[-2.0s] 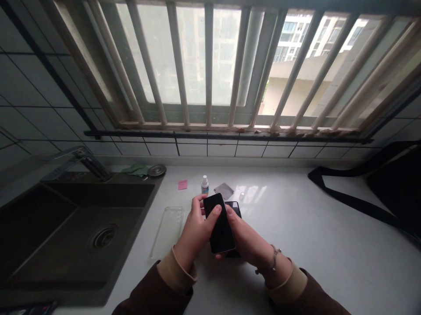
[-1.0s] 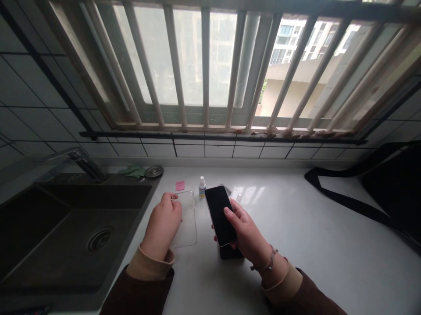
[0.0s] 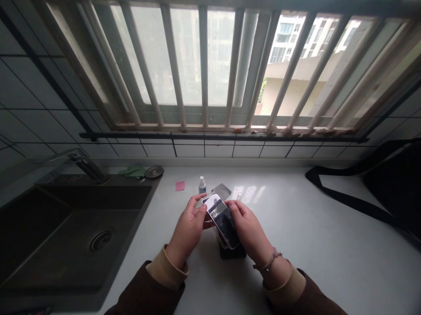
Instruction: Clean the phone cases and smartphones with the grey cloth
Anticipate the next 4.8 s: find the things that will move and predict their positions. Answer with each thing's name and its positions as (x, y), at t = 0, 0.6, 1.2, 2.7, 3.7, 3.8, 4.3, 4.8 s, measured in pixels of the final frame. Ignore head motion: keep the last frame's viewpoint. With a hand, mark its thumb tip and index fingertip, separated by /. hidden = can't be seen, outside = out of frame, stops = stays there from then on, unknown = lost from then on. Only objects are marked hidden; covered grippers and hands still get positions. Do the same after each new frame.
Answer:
black smartphone with light edges: (223, 222) (222, 222) (216, 212) (211, 199) (210, 223) (211, 231) (207, 234) (197, 234)
clear phone case: (214, 219) (220, 224) (215, 214) (211, 200) (210, 225) (211, 233) hidden hidden
left hand: (209, 203)/(208, 196) (206, 202)/(207, 198) (196, 198)/(197, 194) (189, 195)/(198, 194) (188, 198)/(197, 204) (195, 198)/(201, 209) (215, 210)/(202, 203) (205, 212)/(193, 203)
right hand: (230, 202)/(223, 206) (240, 204)/(226, 207) (242, 200)/(232, 226) (235, 202)/(230, 226) (235, 203)/(223, 215) (226, 208)/(221, 224) (214, 219)/(218, 236) (213, 225)/(209, 223)

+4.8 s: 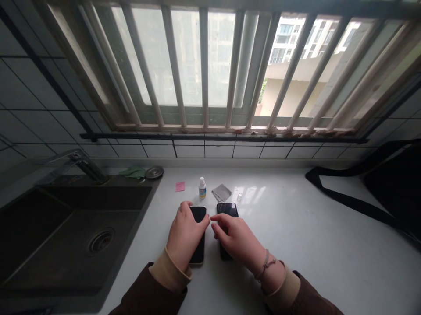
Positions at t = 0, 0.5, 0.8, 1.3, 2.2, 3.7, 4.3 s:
black smartphone with light edges: (197, 235) (193, 249) stops
small white spray bottle: (202, 188) (202, 188) (202, 188) (202, 188) (217, 207) (214, 210) (212, 210)
small clear bottle cap: (239, 197) (239, 197) (239, 198) (239, 198) (233, 202) hidden (215, 172)
left hand: (205, 213)/(193, 204) (202, 215)/(192, 212) (203, 214)/(193, 211) (213, 200)/(212, 188) (214, 213)/(218, 207) (220, 218)/(210, 214) (220, 214)/(208, 214)
right hand: (213, 225)/(209, 224) (239, 201)/(236, 194) (242, 201)/(236, 196) (240, 200)/(236, 197) (235, 203)/(231, 204) (218, 174)/(216, 170) (215, 175)/(215, 173)

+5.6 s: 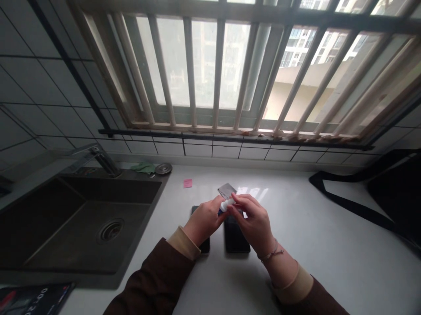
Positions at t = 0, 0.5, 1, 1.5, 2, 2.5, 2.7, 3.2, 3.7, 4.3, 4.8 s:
small white spray bottle: (224, 207) (215, 194) (200, 189) stops
left hand: (233, 210)/(226, 208) (220, 197)/(220, 190) (206, 192)/(202, 187) (207, 194)/(204, 190) (207, 194)/(204, 192) (214, 196)/(197, 178) (210, 204)/(194, 189) (213, 215)/(203, 205) (214, 216)/(205, 203) (228, 220)/(227, 220) unknown
right hand: (233, 206)/(231, 198) (238, 204)/(236, 190) (232, 204)/(230, 199) (232, 199)/(233, 193) (233, 199)/(232, 201) (224, 213)/(230, 198) (224, 215)/(230, 201) (225, 217)/(231, 205) (225, 217)/(230, 205) (228, 206)/(232, 204) (227, 207)/(230, 205)

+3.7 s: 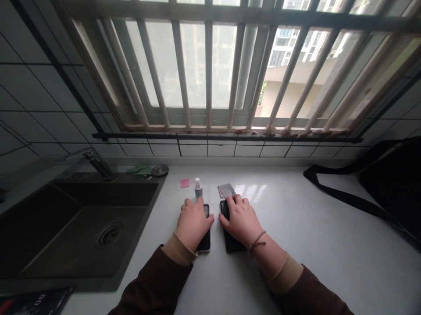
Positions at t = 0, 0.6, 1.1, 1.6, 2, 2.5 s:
left hand: (210, 214)/(201, 202) (220, 215)/(220, 215) unknown
right hand: (221, 214)/(226, 203) (224, 204)/(227, 201) (223, 204)/(226, 202) (222, 206)/(225, 202) (221, 210)/(224, 201) (222, 210)/(224, 201)

